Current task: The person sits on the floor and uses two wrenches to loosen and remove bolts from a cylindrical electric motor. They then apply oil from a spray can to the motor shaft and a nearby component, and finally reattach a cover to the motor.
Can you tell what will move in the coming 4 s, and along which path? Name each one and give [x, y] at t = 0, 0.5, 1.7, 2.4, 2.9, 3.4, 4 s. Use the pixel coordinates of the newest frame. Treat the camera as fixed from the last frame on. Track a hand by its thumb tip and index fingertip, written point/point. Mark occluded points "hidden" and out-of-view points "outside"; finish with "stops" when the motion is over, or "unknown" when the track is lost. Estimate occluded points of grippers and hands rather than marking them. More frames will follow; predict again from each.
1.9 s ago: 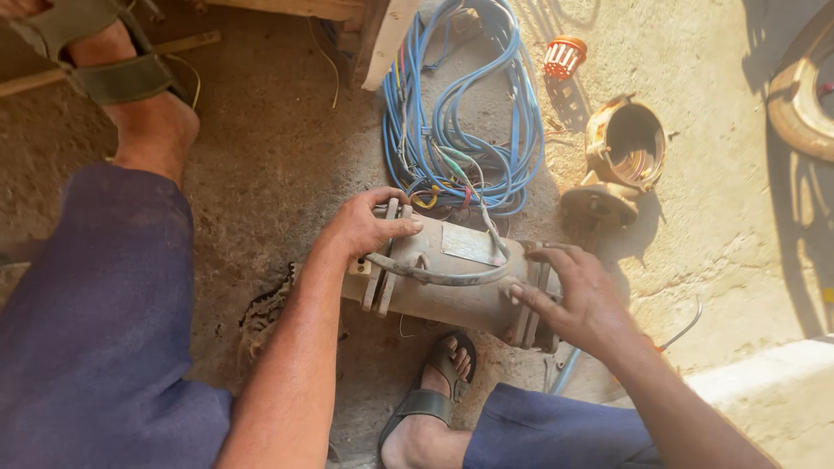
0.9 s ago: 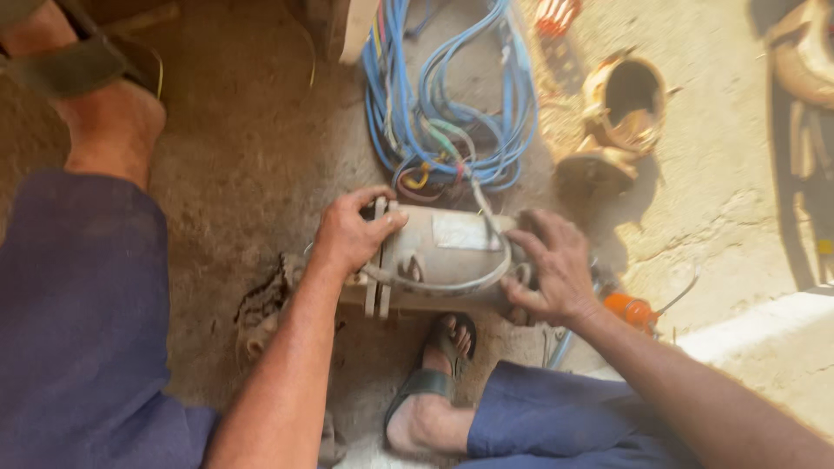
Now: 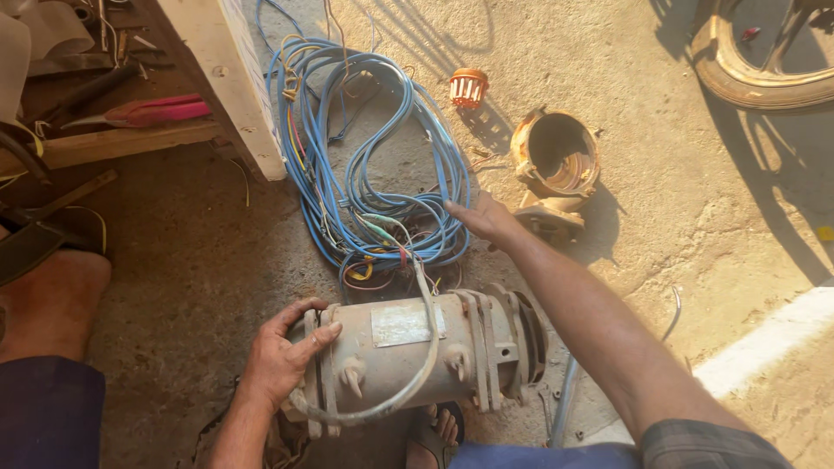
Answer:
coiled blue cable: [371, 159] [338, 129] [349, 143] [316, 119] [317, 165] stops
left hand: [335, 330]/[326, 309] [337, 330]/[326, 308] [343, 334]/[323, 304] [345, 335]/[318, 308] [342, 339]/[320, 311] [346, 334]/[321, 304] [271, 326]/[276, 323]
right hand: [450, 207]/[473, 204] [384, 145]/[406, 134] [379, 197]/[369, 201] [298, 227]/[333, 154] [395, 172]/[391, 152] [398, 246]/[404, 245] [464, 315]/[482, 301]

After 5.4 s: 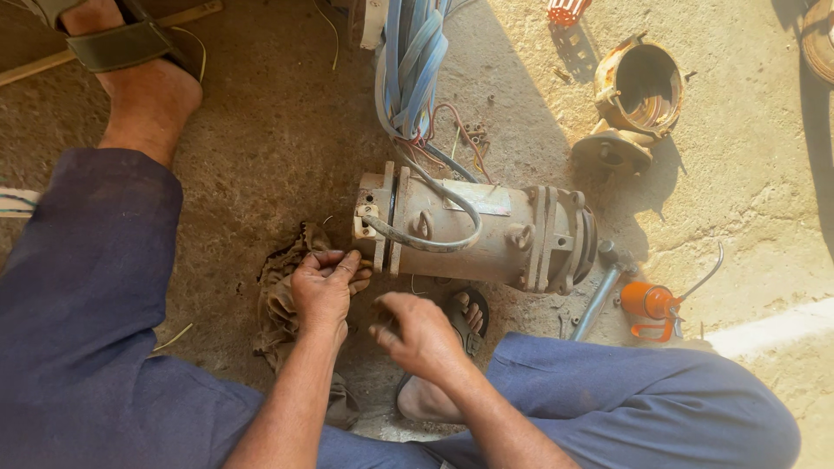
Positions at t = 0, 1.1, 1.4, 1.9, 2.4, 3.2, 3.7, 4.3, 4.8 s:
left hand: [354, 255]/[345, 255] [346, 237]/[352, 246] [339, 245]/[339, 253] [341, 252]/[354, 257] [351, 254]/[357, 261] [352, 253]/[358, 263] [399, 310]/[345, 275] [399, 293]/[349, 271] [384, 256]/[360, 252]
right hand: [373, 327]/[377, 307] [435, 249]/[438, 243] [401, 280]/[408, 270] [369, 200]/[372, 156] [383, 207]/[386, 153] [390, 198]/[392, 171] [381, 236]/[387, 178] [392, 229]/[376, 188] [389, 206]/[385, 164]

